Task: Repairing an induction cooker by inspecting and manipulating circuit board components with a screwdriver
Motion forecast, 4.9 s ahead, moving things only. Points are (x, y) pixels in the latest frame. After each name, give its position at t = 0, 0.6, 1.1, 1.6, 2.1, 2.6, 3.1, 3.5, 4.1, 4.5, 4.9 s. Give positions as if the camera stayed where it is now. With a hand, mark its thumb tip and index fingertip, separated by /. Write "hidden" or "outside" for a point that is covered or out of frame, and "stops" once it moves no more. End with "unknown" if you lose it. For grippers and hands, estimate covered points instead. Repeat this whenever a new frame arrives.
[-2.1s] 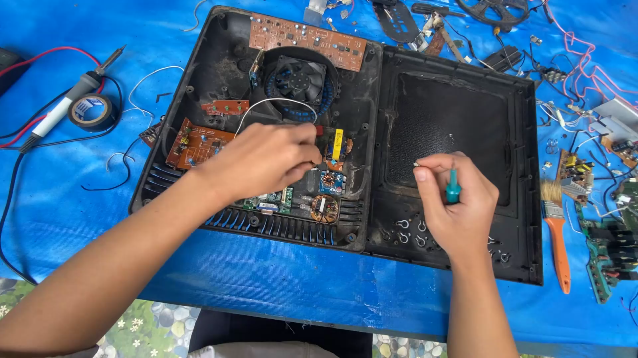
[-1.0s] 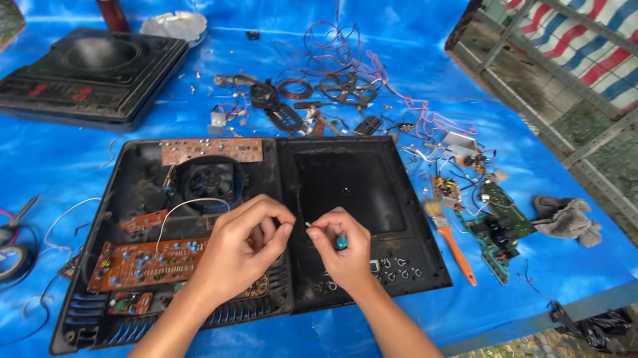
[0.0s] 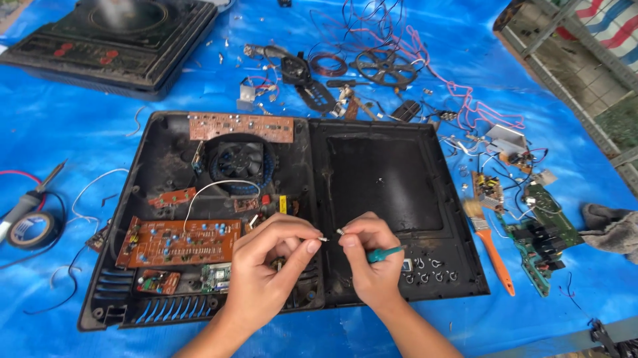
teal-handled screwdriver: (382, 255) (380, 253) (380, 247) (371, 246) (376, 247) (373, 250) (367, 248) (364, 249) (359, 263) (364, 258) (371, 252)
small silver metal component: (340, 232) (329, 240) (329, 239) (328, 246) (326, 247) (326, 250) (325, 253) (322, 249) (322, 246) (327, 247) (327, 246)
left hand: (317, 245)/(318, 241) (319, 250)/(311, 226) (322, 249)/(312, 223) (319, 252)/(321, 242) (320, 252)/(319, 243) (321, 255)/(323, 245) (320, 260)/(322, 248) (317, 260)/(320, 247) (316, 253)/(313, 250) (317, 255)/(320, 256) (318, 251)/(322, 253)
right hand: (342, 237)/(346, 234) (335, 246)/(338, 242) (336, 244)/(336, 242) (333, 246)/(333, 247) (335, 249)/(332, 246) (331, 252)/(329, 251) (329, 254)/(329, 253) (327, 251)/(329, 250) (326, 250)/(329, 247) (329, 248)/(330, 245) (331, 246)/(332, 245)

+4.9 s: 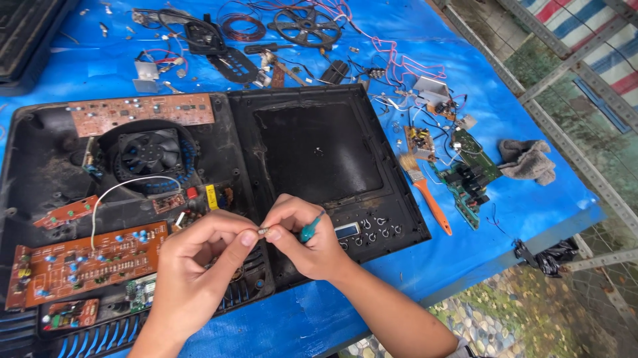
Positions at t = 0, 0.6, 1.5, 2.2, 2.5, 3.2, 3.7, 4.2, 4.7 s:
teal-handled screwdriver: (310, 229) (310, 223) (302, 243) outside (547, 261) (294, 230) (298, 241) stops
small silver metal component: (262, 232) (260, 224) (261, 234) (253, 240) (248, 237) (239, 226) (249, 234) stops
left hand: (253, 239)/(257, 241) (249, 239)/(251, 226) (252, 246)/(251, 241) (245, 244)/(242, 246) (241, 243)/(235, 244) (234, 234)/(229, 245) (246, 243)/(245, 247) stops
right hand: (267, 231)/(268, 230) (267, 227)/(268, 227) (273, 241)/(272, 237) outside (548, 240)/(525, 247) (258, 225)/(255, 200) (252, 238)/(254, 228) stops

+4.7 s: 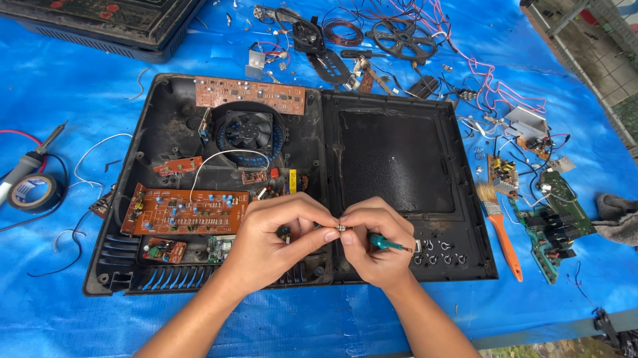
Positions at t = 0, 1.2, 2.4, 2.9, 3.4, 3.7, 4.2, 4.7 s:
teal-handled screwdriver: (386, 244) (379, 235) (378, 234) (383, 231) (387, 222) (387, 223) (386, 223) (377, 221)
left hand: (333, 236)/(333, 235) (331, 234)/(332, 219) (332, 226)/(334, 225) (332, 233)/(336, 216) (329, 229)/(334, 219) (327, 221)/(339, 225) (329, 223)/(341, 227) (326, 232)/(332, 223)
right hand: (340, 230)/(346, 222) (337, 225)/(340, 220) (339, 224)/(340, 219) (343, 220)/(343, 219) (345, 224)/(342, 223) (348, 218)/(339, 227) (345, 221)/(338, 228) (336, 226)/(332, 226)

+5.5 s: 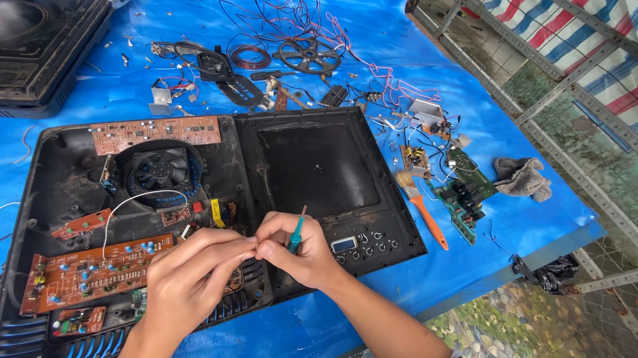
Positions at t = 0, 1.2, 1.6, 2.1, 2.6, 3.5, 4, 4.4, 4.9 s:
teal-handled screwdriver: (297, 233) (322, 223) (316, 220) (317, 222) (307, 229) (305, 237) stops
small silver metal component: (256, 247) (276, 220) (269, 217) (272, 218) (257, 235) (256, 237) (256, 239) stops
left hand: (246, 254)/(249, 247) (332, 353)/outside (314, 322)/(345, 312) (219, 222)/(191, 249) (247, 248)/(244, 228) (245, 244)/(239, 238) (246, 247)/(239, 238) (247, 250)/(242, 240) (249, 251)/(242, 244)
right hand: (260, 248)/(258, 249) (285, 219)/(279, 221) (278, 220)/(277, 219) (281, 222)/(279, 219) (269, 233)/(267, 234) (264, 243)/(267, 240) (263, 246)/(267, 244) (265, 246)/(269, 247) (263, 248)/(268, 249)

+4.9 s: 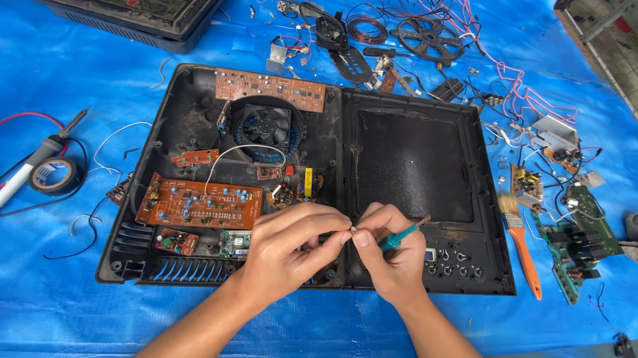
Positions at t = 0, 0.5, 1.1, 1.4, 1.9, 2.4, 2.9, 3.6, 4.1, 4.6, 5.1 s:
teal-handled screwdriver: (400, 236) (403, 236) (404, 241) (403, 237) (404, 233) (374, 225) (381, 223) (403, 232) (407, 233) (406, 244) (404, 248)
small silver metal component: (353, 229) (354, 230) (353, 232) (353, 229) (353, 228) (335, 234) (332, 230) (345, 238) stops
left hand: (346, 236)/(343, 227) (346, 236)/(343, 228) (345, 239)/(344, 222) (344, 234)/(344, 222) (344, 234)/(344, 224) (324, 243)/(330, 234) (322, 236)/(330, 225) (338, 245)/(338, 236) (338, 243)/(338, 233) (338, 242)/(337, 231) (339, 245)/(342, 234)
right hand: (354, 236)/(358, 238) (355, 236)/(360, 237) (356, 237)/(358, 237) (355, 235)/(358, 235) (355, 233)/(356, 235) (338, 235)/(343, 239) (341, 236)/(338, 229) (353, 238)/(351, 236) (356, 239)/(354, 234) (353, 239)/(360, 233) (355, 237)/(360, 233)

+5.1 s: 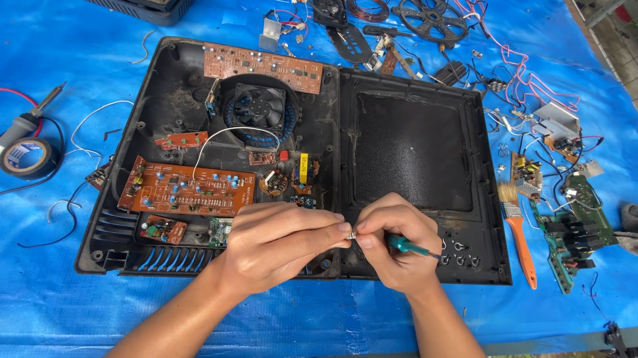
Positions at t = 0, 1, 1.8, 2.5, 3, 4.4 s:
teal-handled screwdriver: (410, 246) (397, 245) (389, 243) (405, 240) (400, 235) (393, 223)
left hand: (341, 243)/(346, 232) (344, 234)/(350, 238) (340, 237)/(349, 247) (335, 231)/(346, 239) (335, 227)/(342, 236) (332, 228)/(342, 227)
right hand: (357, 232)/(363, 229) (362, 231)/(361, 239) (359, 232)/(352, 239) (357, 228)/(355, 228) (351, 228)/(351, 227) (346, 227)/(343, 231)

